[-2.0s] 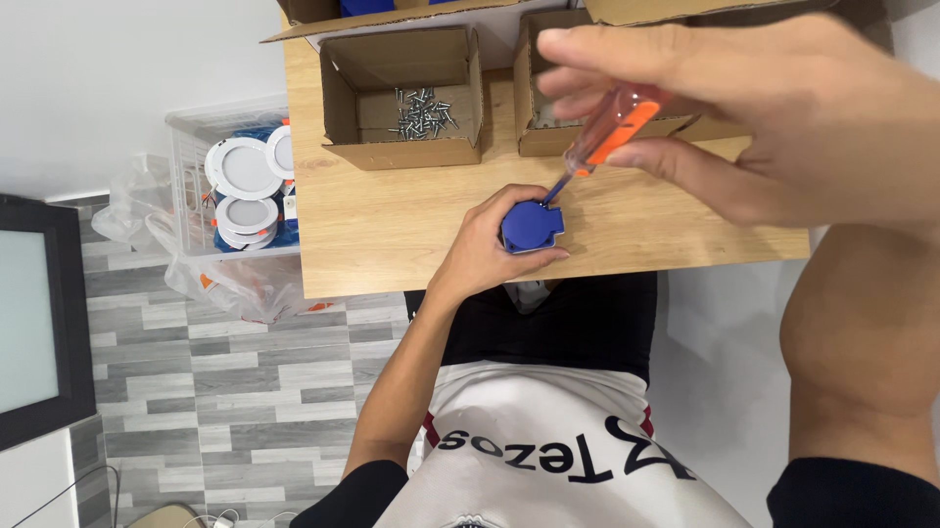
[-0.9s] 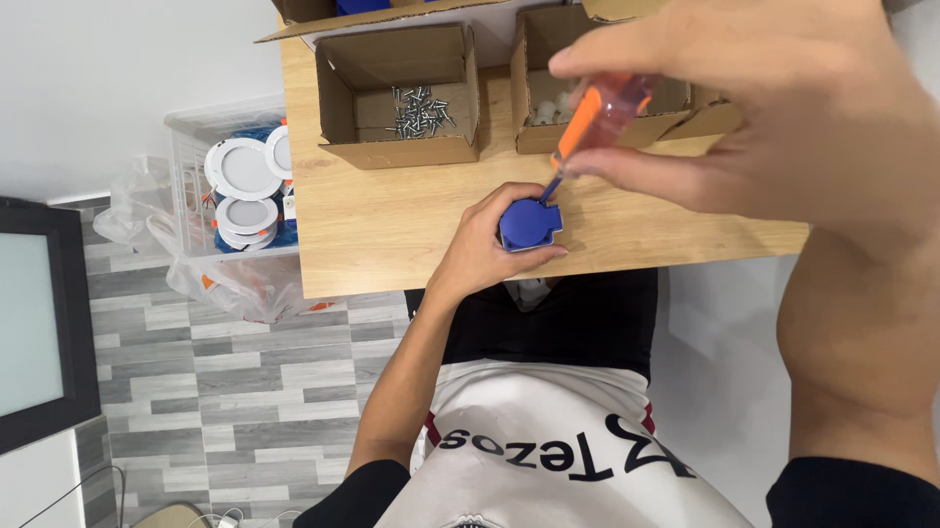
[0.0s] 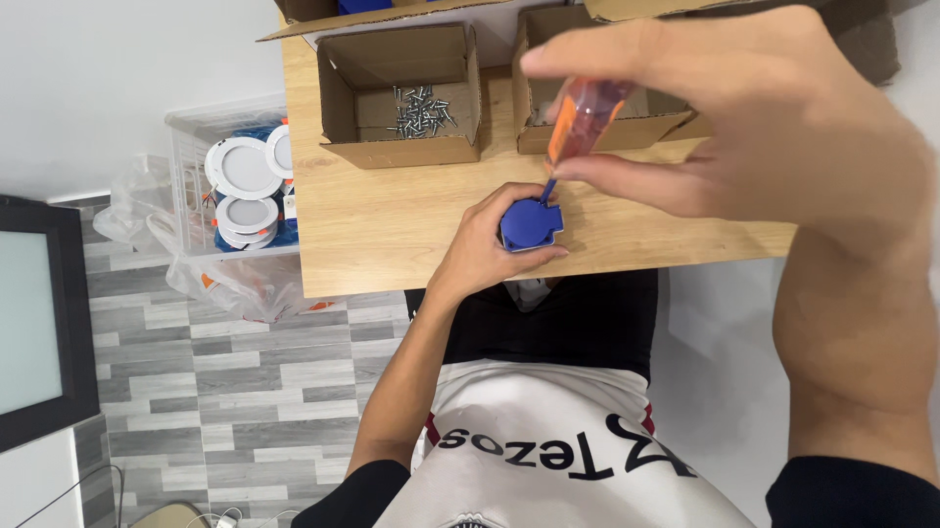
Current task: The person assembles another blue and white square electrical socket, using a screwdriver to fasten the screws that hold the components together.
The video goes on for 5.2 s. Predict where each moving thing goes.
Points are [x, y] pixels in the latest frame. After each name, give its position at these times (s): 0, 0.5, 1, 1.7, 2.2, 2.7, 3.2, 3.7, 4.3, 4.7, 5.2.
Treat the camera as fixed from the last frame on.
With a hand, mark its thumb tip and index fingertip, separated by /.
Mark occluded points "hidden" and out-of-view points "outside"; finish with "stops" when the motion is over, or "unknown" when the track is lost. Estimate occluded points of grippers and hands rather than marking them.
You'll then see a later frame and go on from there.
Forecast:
orange-handled screwdriver: [579, 126] [578, 143] [585, 127] [599, 156] [578, 133] [590, 140] [524, 76] [480, 59] [493, 69] [607, 82] [724, 195]
small silver screw: hidden hidden hidden hidden hidden hidden hidden hidden [404, 90] [426, 94] [488, 185]
left hand: [567, 254]/[549, 195] [565, 255]/[544, 201] [566, 255]/[547, 195] [566, 256]/[549, 200] [566, 256]/[546, 196] [572, 246]/[548, 193] [567, 248]/[544, 201] [562, 242]/[540, 198] [566, 247]/[542, 202] [544, 241]/[512, 188] [491, 215]/[472, 174]
right hand: [560, 145]/[538, 77] [489, 156]/[543, 95] [536, 165]/[553, 79] [609, 182]/[543, 122] [543, 138]/[557, 85] [561, 126]/[589, 79] [541, 100]/[603, 55] [496, 61]/[521, 32] [511, 67]/[527, 33] [659, 75]/[731, 47] [815, 206]/[862, 177]

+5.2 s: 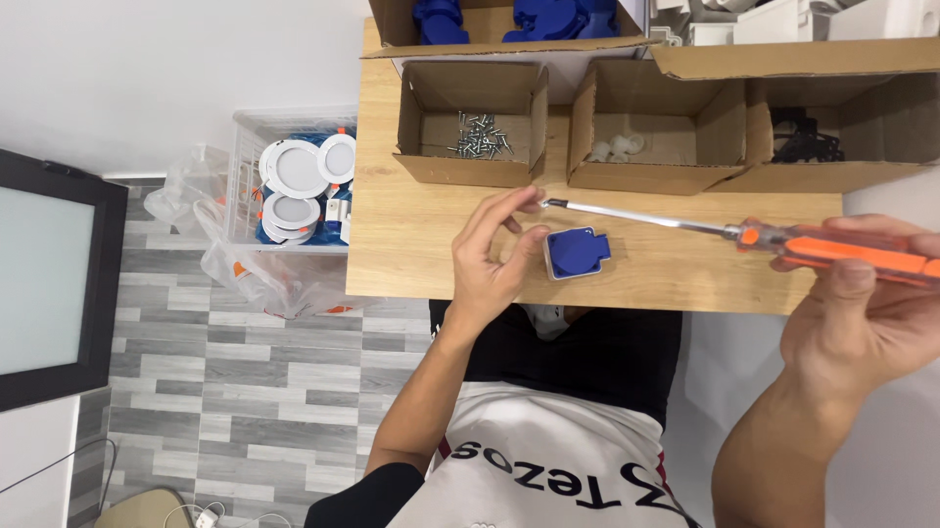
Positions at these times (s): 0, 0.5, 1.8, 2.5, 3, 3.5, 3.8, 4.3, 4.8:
orange-handled screwdriver: [771, 238] [749, 258] [753, 310] [733, 235] [690, 232] [703, 234] [686, 233] [706, 241] [693, 260]
small silver screw: [542, 204] [545, 228] [553, 301] [600, 251] [596, 252] stops
left hand: [546, 229]/[534, 190] [552, 237]/[552, 220] [556, 303]/[557, 299] [565, 283]/[586, 246] [571, 286]/[587, 248] stops
right hand: [861, 256]/[908, 234] [827, 279]/[881, 264] [811, 322]/[889, 271] [778, 239]/[852, 170] [693, 255]/[735, 164] [641, 214]/[745, 168] [707, 246]/[715, 149] [642, 221]/[741, 176] [727, 282]/[718, 210]

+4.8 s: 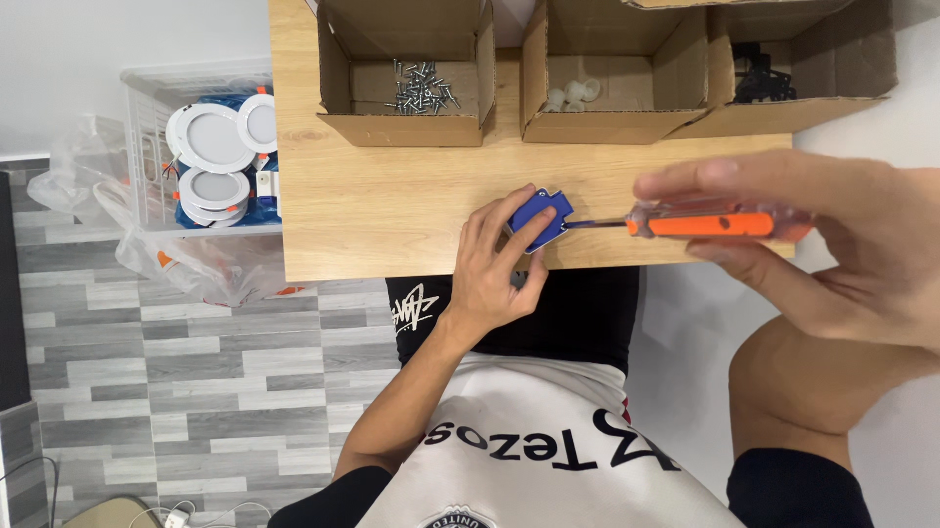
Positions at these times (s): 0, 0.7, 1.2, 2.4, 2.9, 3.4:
orange-handled screwdriver: [676, 223] [681, 207] [687, 203] [679, 200] [665, 209] [677, 212]
right hand: [710, 244]/[707, 165] [594, 245]/[758, 208] [712, 244]/[726, 132] [632, 201]/[713, 154] [691, 214]/[686, 130] [599, 201]/[696, 141]

